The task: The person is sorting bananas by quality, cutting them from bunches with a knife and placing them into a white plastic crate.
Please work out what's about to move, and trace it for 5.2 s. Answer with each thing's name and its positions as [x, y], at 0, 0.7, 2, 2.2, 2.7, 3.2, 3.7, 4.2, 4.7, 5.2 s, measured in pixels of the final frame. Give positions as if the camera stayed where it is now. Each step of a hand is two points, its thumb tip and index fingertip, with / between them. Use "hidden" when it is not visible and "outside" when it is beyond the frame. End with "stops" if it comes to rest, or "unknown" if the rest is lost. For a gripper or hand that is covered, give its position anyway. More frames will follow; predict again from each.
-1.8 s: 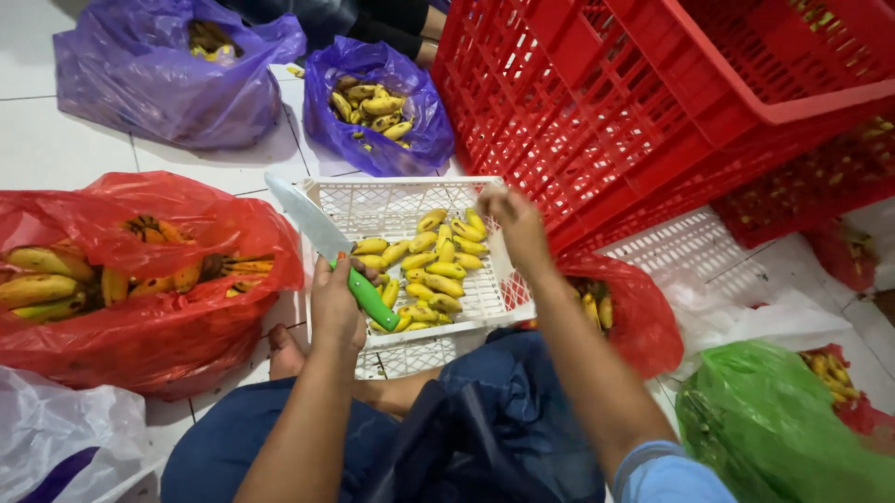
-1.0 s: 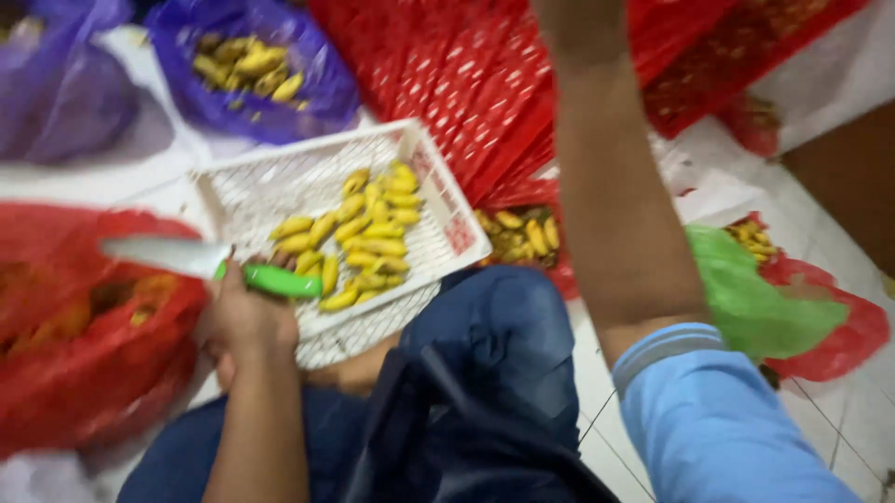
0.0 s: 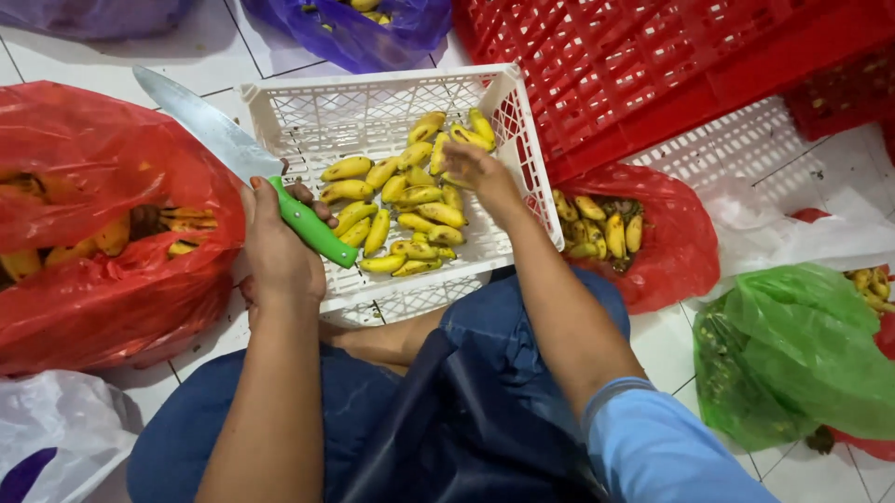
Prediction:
knife with green handle: [252, 168] [259, 168] [209, 160] [216, 160] [217, 155] [223, 152] [228, 154] [240, 162] stops
small curved yellow banana: hidden hidden hidden [468, 231] [499, 208] stops
left hand: [249, 180]/[263, 173] [257, 181]/[276, 177] [200, 172]/[229, 171] [202, 171]/[231, 171] [220, 175]/[240, 162] [222, 168]/[246, 168] [228, 169]/[246, 166] [233, 173]/[253, 163] [241, 181]/[258, 168] [238, 179]/[252, 169]
right hand: [464, 165]/[449, 145] [458, 190]/[468, 155] [417, 219]/[425, 182] [454, 204]/[447, 185] [488, 148]/[478, 134] [432, 155]/[429, 143] [400, 176]/[409, 174] [574, 168]/[579, 172] [462, 214]/[463, 207] [427, 219]/[436, 191]

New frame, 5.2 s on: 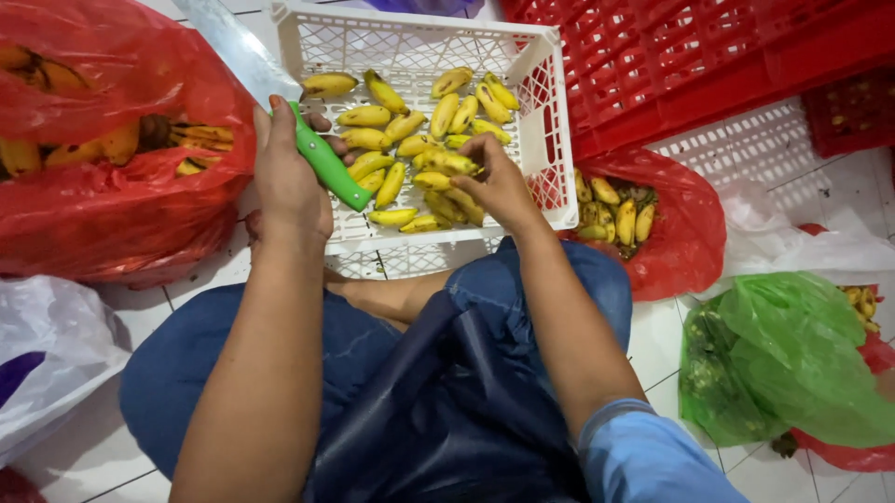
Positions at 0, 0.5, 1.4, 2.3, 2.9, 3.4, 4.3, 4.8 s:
knife with green handle: [275, 89] [282, 92] [287, 93] [322, 101] [316, 110] [356, 79] [386, 116] [316, 86]
small blemished yellow banana: [453, 163] [460, 141] [447, 136] [482, 140] [591, 195] [264, 159] hidden hidden
left hand: [271, 103]/[284, 98] [280, 105]/[289, 99] [284, 106]/[291, 103] [336, 120]/[327, 119] [342, 131]/[311, 112] [365, 132]/[373, 131] [412, 136]/[403, 134] [349, 117]/[314, 99]
right hand: [450, 183]/[464, 156] [460, 159]/[472, 129] [467, 149]/[472, 128] [511, 132]/[492, 139] [619, 191]/[619, 186] [282, 161]/[284, 123] outside [473, 101]/[472, 99]

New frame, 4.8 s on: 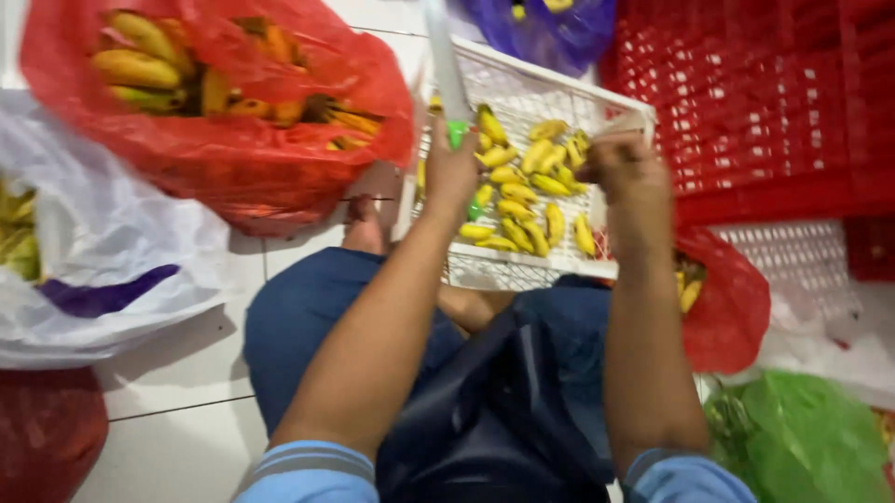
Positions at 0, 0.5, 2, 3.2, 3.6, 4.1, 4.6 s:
knife with green handle: [453, 105] [448, 118] [456, 118] [430, 95] [449, 107] [453, 108] [462, 107]
left hand: [474, 137]/[444, 114] [465, 142]/[449, 119] [472, 140]/[462, 127] [448, 116]/[444, 105] [464, 129]/[454, 103] [471, 130]/[458, 115] [479, 135]/[464, 118]
right hand: [601, 150]/[598, 148] [524, 216]/[528, 209] [680, 248]/[687, 234] [599, 224]/[606, 223] [609, 241]/[612, 230] [542, 234]/[542, 218] [575, 170]/[573, 153]

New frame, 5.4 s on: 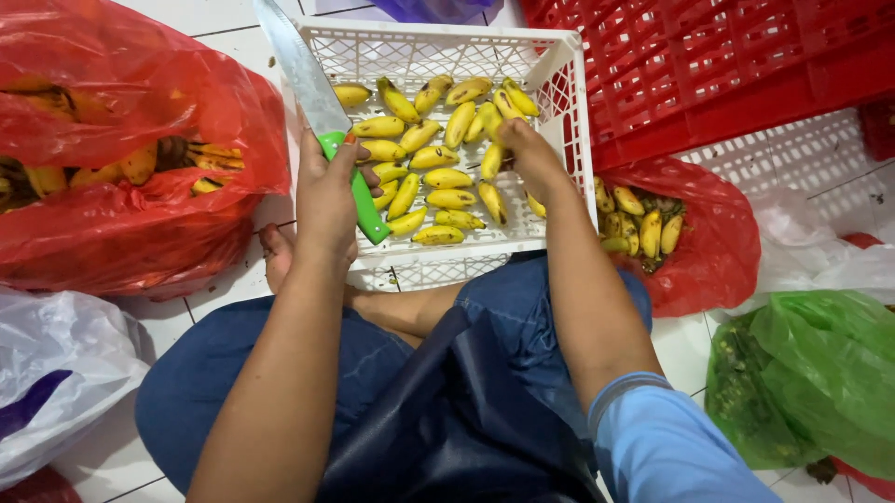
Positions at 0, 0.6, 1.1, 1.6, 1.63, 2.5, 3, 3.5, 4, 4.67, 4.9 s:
small yellow-green banana: [520, 98] [520, 98] [520, 98] [520, 98] [520, 98] [520, 98] [515, 90] [493, 111] [502, 102] [514, 105] [501, 95]
small yellow banana: [508, 106] [508, 106] [508, 106] [508, 106] [508, 106] [508, 106] [504, 107] [492, 122] [516, 115] [524, 123] [494, 112]
left hand: [354, 145]/[336, 125] [362, 144]/[346, 138] [360, 144]/[345, 136] [358, 149]/[353, 133] [358, 149]/[353, 133] [343, 132]/[329, 127] [346, 141]/[333, 135] stops
right hand: [502, 130]/[496, 131] [526, 108]/[495, 131] [522, 109]/[492, 102] [515, 110]/[494, 97] [514, 111]/[494, 97] [478, 152]/[476, 117] [487, 120]/[500, 106] [489, 133]/[497, 97] [530, 101]/[505, 78] [536, 94]/[515, 95] [528, 106]/[526, 102]

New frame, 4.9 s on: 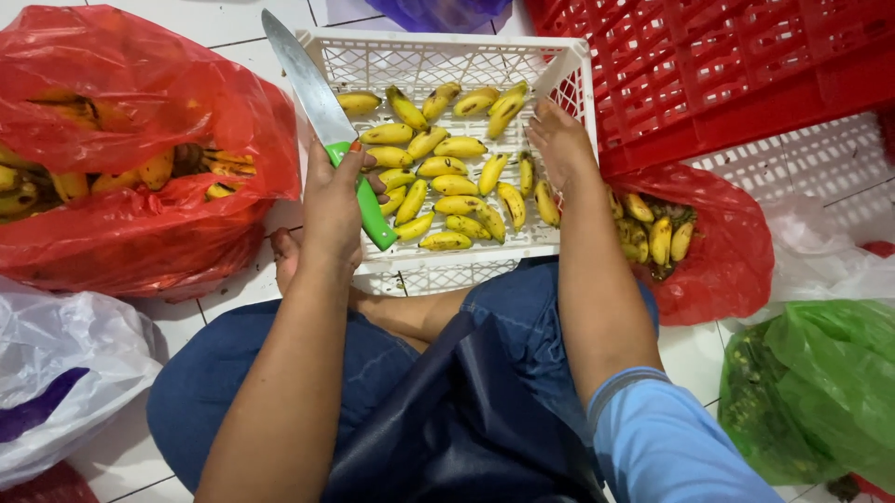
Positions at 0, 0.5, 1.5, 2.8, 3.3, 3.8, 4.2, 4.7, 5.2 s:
knife with green handle: [330, 126] [320, 125] [331, 142] [335, 146] [348, 128] [339, 148] [342, 152] [469, 143] [462, 149]
large red plastic bag of bananas: [140, 154] [140, 154] [140, 154] [140, 154] [140, 154] [140, 154] [140, 154] [140, 154] [106, 171]
small bruised greenish banana: [526, 173] [511, 149] [493, 164] [505, 163] [356, 153] outside hidden hidden hidden
left hand: [355, 145]/[346, 143] [344, 141]/[333, 138] [354, 161]/[340, 153] [363, 169]/[346, 161] [386, 160]/[377, 147] [328, 171]/[342, 152] [371, 132]/[392, 143] [330, 208]/[328, 202] [155, 303]/[157, 278]
right hand: [537, 110]/[534, 105] [503, 166]/[515, 140] [478, 161]/[490, 135] [512, 147]/[502, 133] [360, 174]/[342, 115] [244, 215]/[263, 200] [360, 210]/[354, 178] [493, 198]/[494, 162] [488, 198]/[489, 166]

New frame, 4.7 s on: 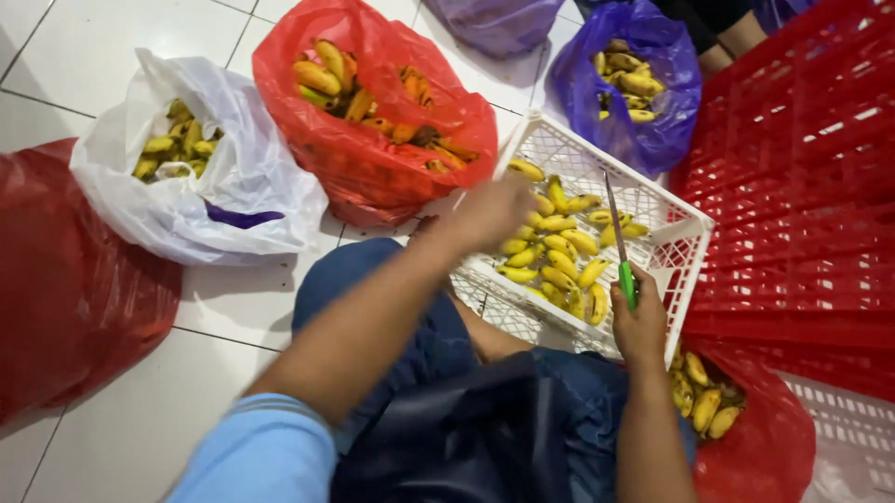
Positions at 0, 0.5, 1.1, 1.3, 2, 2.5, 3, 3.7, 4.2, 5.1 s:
knife with green handle: [620, 245] [606, 247] [597, 250] [595, 246] [600, 245] [598, 245] [601, 245] [606, 243] [603, 246] [596, 249]
large red plastic bag of bananas: [372, 112] [378, 122] [373, 142] [374, 146] [376, 131] [389, 122] stops
small green-tinged banana: hidden hidden hidden hidden hidden [381, 135] [508, 211] [519, 202] stops
yellow banana with dark streak: hidden hidden hidden hidden [408, 151] [408, 151] [408, 151] [407, 134] [426, 132] [462, 162]
left hand: [531, 216]/[524, 215] [358, 209]/[365, 196] [358, 227]/[350, 240] [365, 192]/[349, 194] [366, 109]/[356, 87] [381, 135]/[381, 123] [495, 209]/[501, 191] [416, 144]/[398, 128] [418, 120]/[438, 126] [462, 150]/[465, 160]
right hand: [613, 292]/[629, 268] [605, 292]/[618, 272] [595, 293]/[608, 273] [596, 291]/[608, 270] [598, 286]/[611, 265] [598, 284]/[610, 266] [599, 286]/[612, 265] [603, 287]/[616, 265] [601, 288]/[614, 267] [592, 289]/[606, 273]

